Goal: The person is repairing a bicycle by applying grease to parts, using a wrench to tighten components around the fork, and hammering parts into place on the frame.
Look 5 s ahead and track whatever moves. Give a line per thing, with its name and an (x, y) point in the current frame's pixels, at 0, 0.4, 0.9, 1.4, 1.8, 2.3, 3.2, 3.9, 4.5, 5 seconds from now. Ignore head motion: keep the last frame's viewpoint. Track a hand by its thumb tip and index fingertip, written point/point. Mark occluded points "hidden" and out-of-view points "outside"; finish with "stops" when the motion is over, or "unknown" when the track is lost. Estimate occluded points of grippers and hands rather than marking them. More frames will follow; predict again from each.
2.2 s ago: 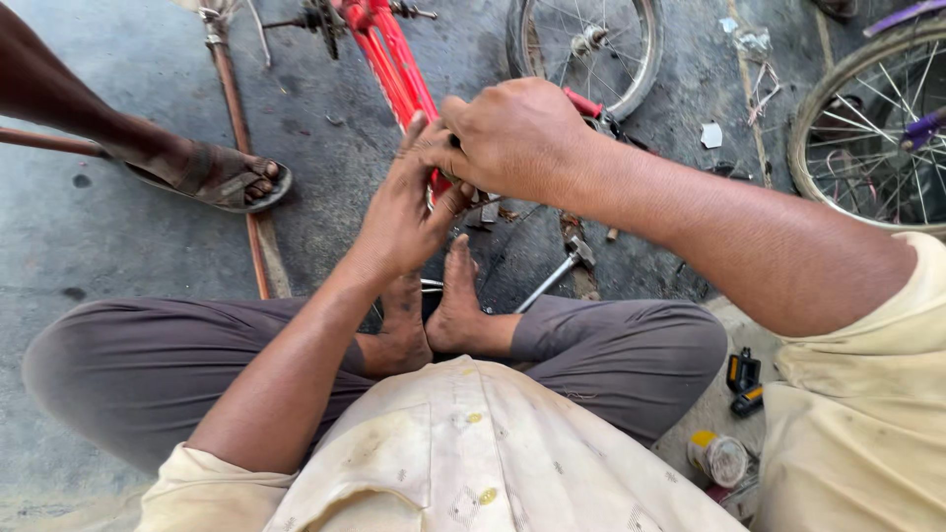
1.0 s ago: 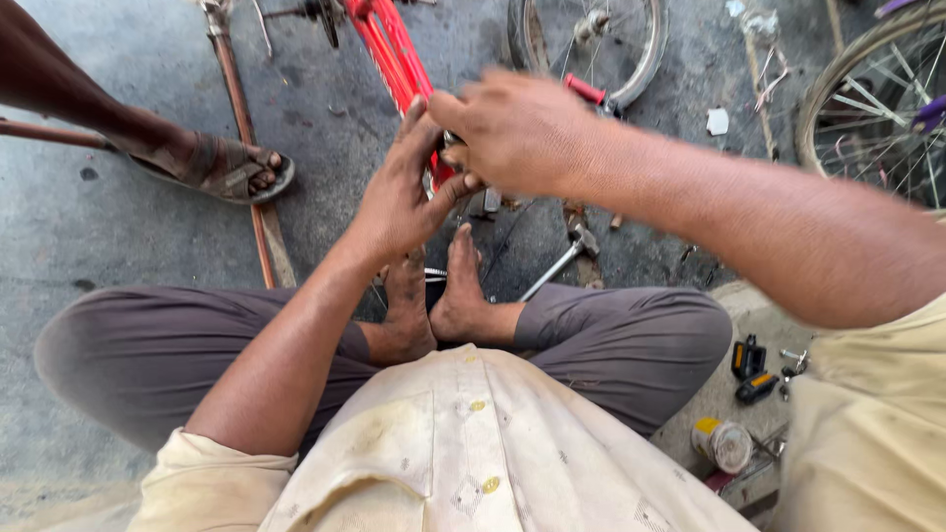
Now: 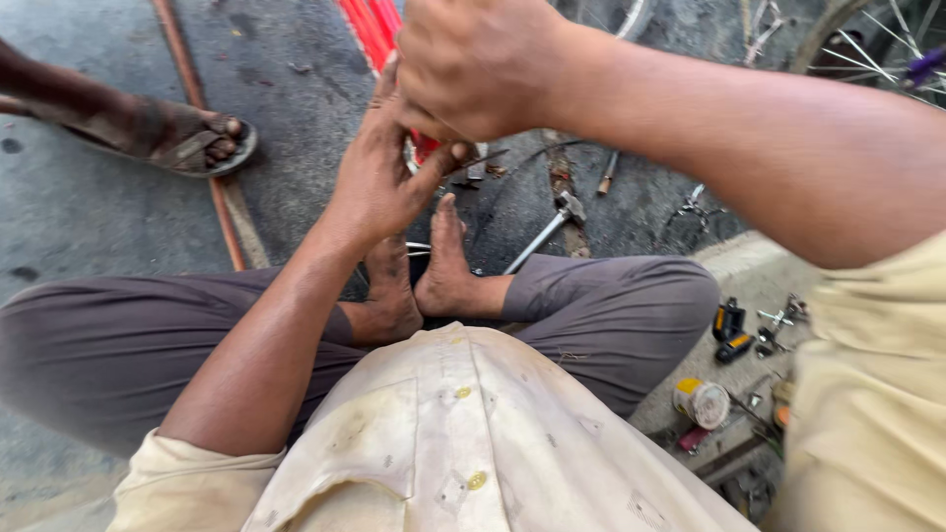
red bicycle frame with fork: (375, 30) outside outside outside outside outside outside outside outside outside
left hand: (446, 151)/(439, 110) (450, 147)/(425, 71) (461, 143)/(434, 72) (455, 146)/(432, 69) (453, 142)/(431, 84) (417, 158)/(400, 96) (400, 228)/(404, 229) (380, 230)/(387, 216) (398, 198)/(371, 152) (424, 146)/(402, 60)
right hand: (403, 125)/(412, 84) (420, 118)/(440, 86) (427, 119)/(431, 100) (418, 108)/(418, 67) (423, 129)/(430, 92) (455, 112)/(495, 76) (418, 259)/(447, 210) (380, 281)/(444, 208) (524, 140)/(584, 49) (450, 115)/(432, 55)

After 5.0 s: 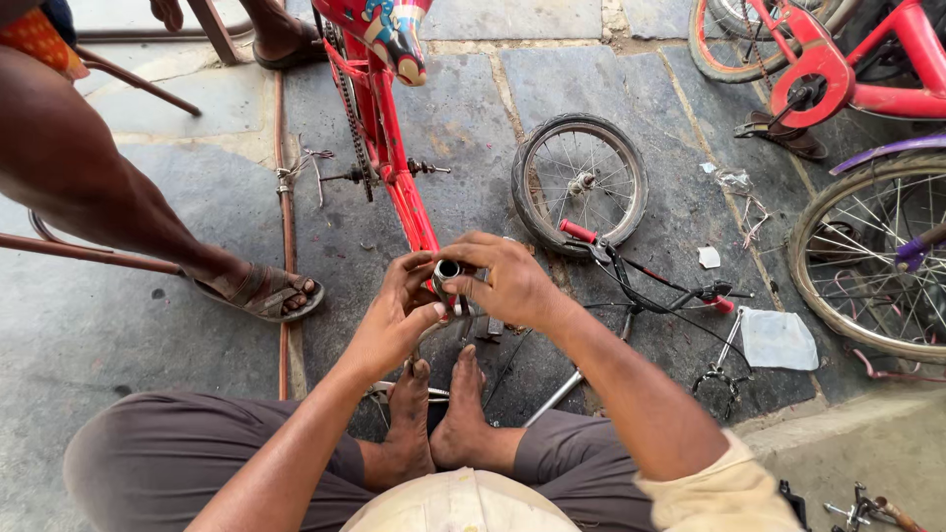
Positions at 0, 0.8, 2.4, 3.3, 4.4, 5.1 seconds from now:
red bicycle frame with fork: (405, 199) (450, 197) (429, 230) (405, 212) (404, 219) (412, 207)
silver headset locknut: (448, 269) (477, 281) (424, 263) (454, 290) (452, 290) (455, 281)
large double open-ended wrench: hidden hidden (812, 488) (512, 266) (552, 266) (509, 258)
left hand: (438, 308)/(428, 256) (500, 302)/(492, 272) (458, 280)/(446, 272) (479, 306)/(473, 278) (470, 305)/(453, 279) (467, 297)/(463, 261)
right hand: (453, 289)/(443, 254) (583, 273)/(592, 270) (780, 516)/(779, 511) (537, 260)/(535, 251) (588, 303)/(583, 282) (535, 247)/(519, 237)

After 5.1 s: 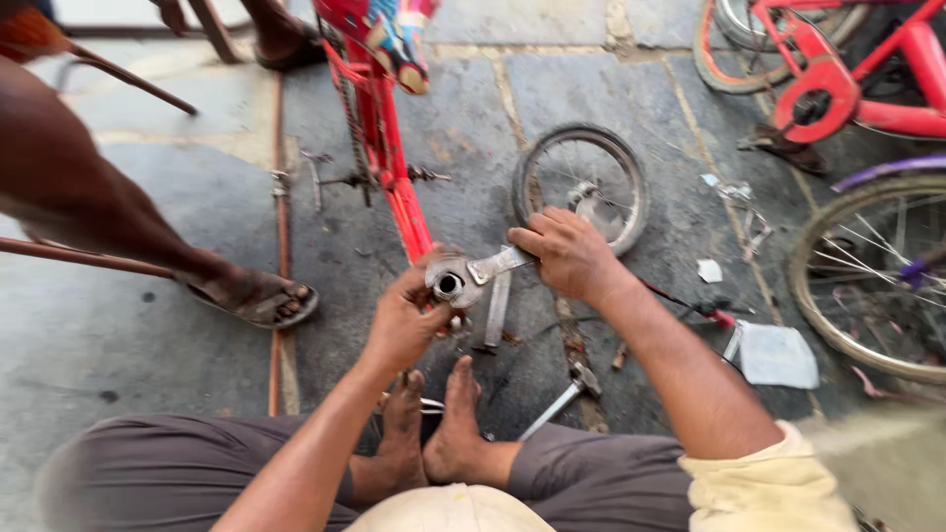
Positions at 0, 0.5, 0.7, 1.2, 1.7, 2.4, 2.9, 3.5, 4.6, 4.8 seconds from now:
large double open-ended wrench: (506, 260) (490, 248) (507, 328) (503, 261) (556, 265) (521, 331) (514, 257) (525, 271) (511, 343) (555, 293)
left hand: (461, 303)/(458, 264) (460, 308)/(461, 283) (458, 312)/(463, 286) (465, 310)/(461, 268) (470, 309)/(473, 288) (471, 312)/(472, 289) (469, 317)/(470, 286) (468, 306)/(470, 286) (468, 307)/(470, 280) (466, 312)/(453, 270)
right hand: (534, 249)/(516, 239) (508, 225)/(496, 213) (553, 346)/(550, 317) (537, 246)/(527, 235) (588, 286)/(584, 276) (575, 357)/(571, 335) (544, 244)/(534, 236) (565, 271)/(560, 265) (555, 373)/(551, 333) (579, 353)/(585, 331)

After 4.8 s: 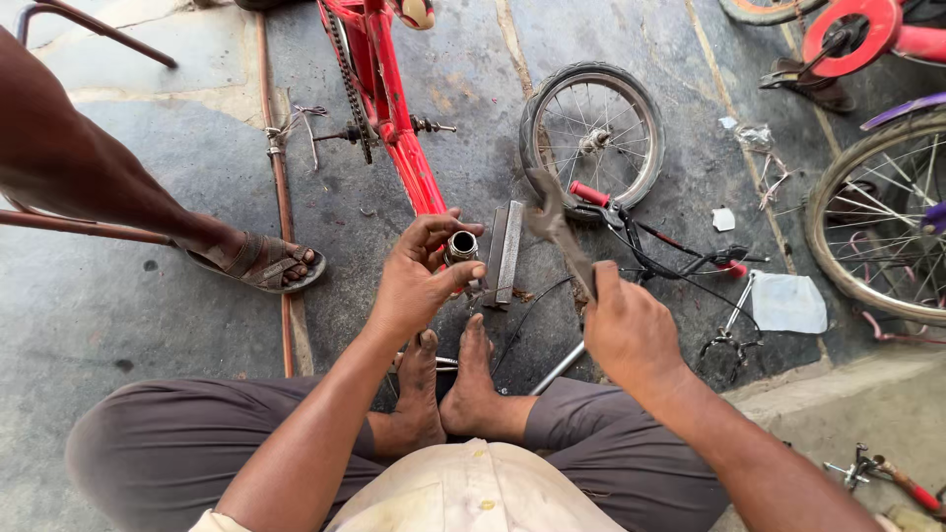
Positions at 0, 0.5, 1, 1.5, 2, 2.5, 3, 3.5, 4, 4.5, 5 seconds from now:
large double open-ended wrench: (569, 248) (545, 236) (501, 189) (560, 240) (505, 184) (496, 192) (553, 195) (493, 186) (479, 187) (555, 256) (544, 236)
left hand: (476, 268)/(461, 224) (477, 270)/(475, 231) (478, 269)/(477, 237) (486, 278)/(488, 248) (478, 273)/(483, 250) (477, 276)/(482, 252) (471, 271)/(482, 236) (475, 270)/(479, 246) (471, 267)/(476, 249) (470, 270)/(460, 227) (468, 279)/(479, 232)
right hand: (592, 310)/(599, 288) (572, 239)/(565, 226) (521, 151)/(500, 150) (605, 273)/(603, 255) (517, 150)/(505, 146) (498, 150)/(495, 141) (592, 212)/(584, 203) (498, 148)/(489, 137) (481, 143)/(479, 130) (579, 312)/(589, 292) (565, 239)/(560, 232)

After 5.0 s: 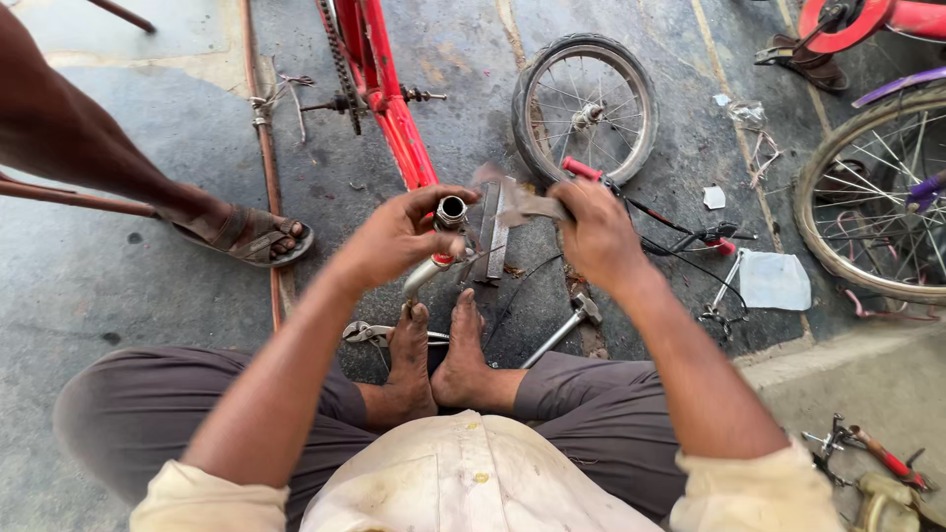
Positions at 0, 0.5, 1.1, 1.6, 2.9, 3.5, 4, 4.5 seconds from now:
red bicycle frame with fork: (399, 130) (395, 127) (399, 136) (398, 129) (404, 137) (399, 136) (404, 133) (434, 114)
silver headset locknut: (452, 208) (451, 209) (450, 208) (452, 204) (456, 211) (453, 210) (454, 210) (478, 202)
large double open-ended wrench: (540, 207) (494, 165) (541, 214) (518, 186) (541, 201) (553, 225) (542, 258) (547, 275)
left hand: (463, 249)/(474, 202) (466, 238)/(467, 203) (467, 236)/(463, 190) (467, 239)/(470, 198) (466, 240)/(476, 209) (468, 243)/(465, 201) (468, 237)/(456, 192) (505, 207)/(488, 206)
right hand: (560, 210)/(555, 202) (518, 135)/(501, 128) (584, 229)/(572, 207) (551, 171)/(536, 154) (581, 192)/(571, 184) (582, 266)/(585, 250) (568, 287)/(570, 280) (548, 297)/(562, 280)

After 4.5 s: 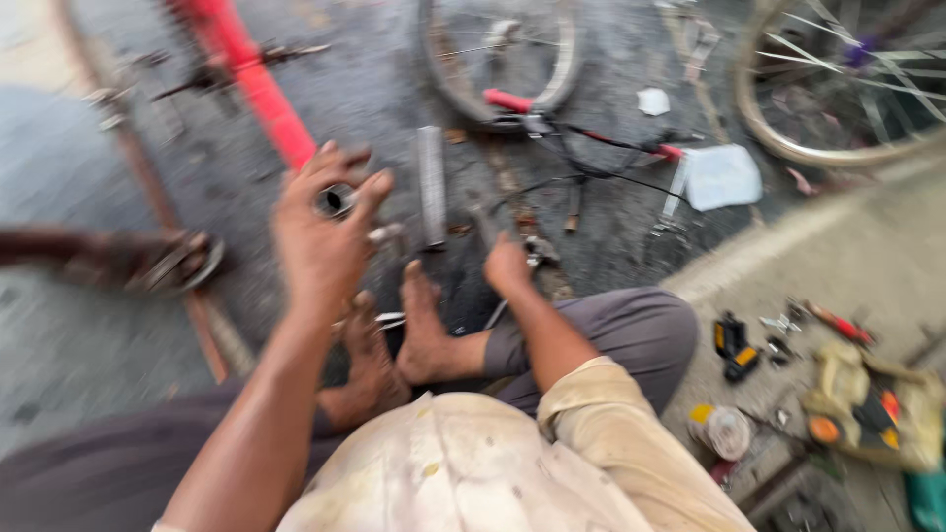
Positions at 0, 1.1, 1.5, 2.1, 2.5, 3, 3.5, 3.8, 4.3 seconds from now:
red bicycle frame with fork: (266, 100) (302, 220) (310, 247) (296, 139) (257, 79) (204, 102) (209, 108) (209, 106) (201, 106)
large double open-ended wrench: (489, 232) (481, 251) stops
dirty beige and teal rag: hidden outside outside (705, 497) (729, 320) (239, 239) (208, 193) (235, 196) (244, 206)
right hand: (495, 254)/(505, 234) outside outside outside (727, 314)/(740, 293) (300, 238)/(273, 196) (252, 197)/(295, 170) (298, 194)/(320, 182) (313, 196)/(333, 181)

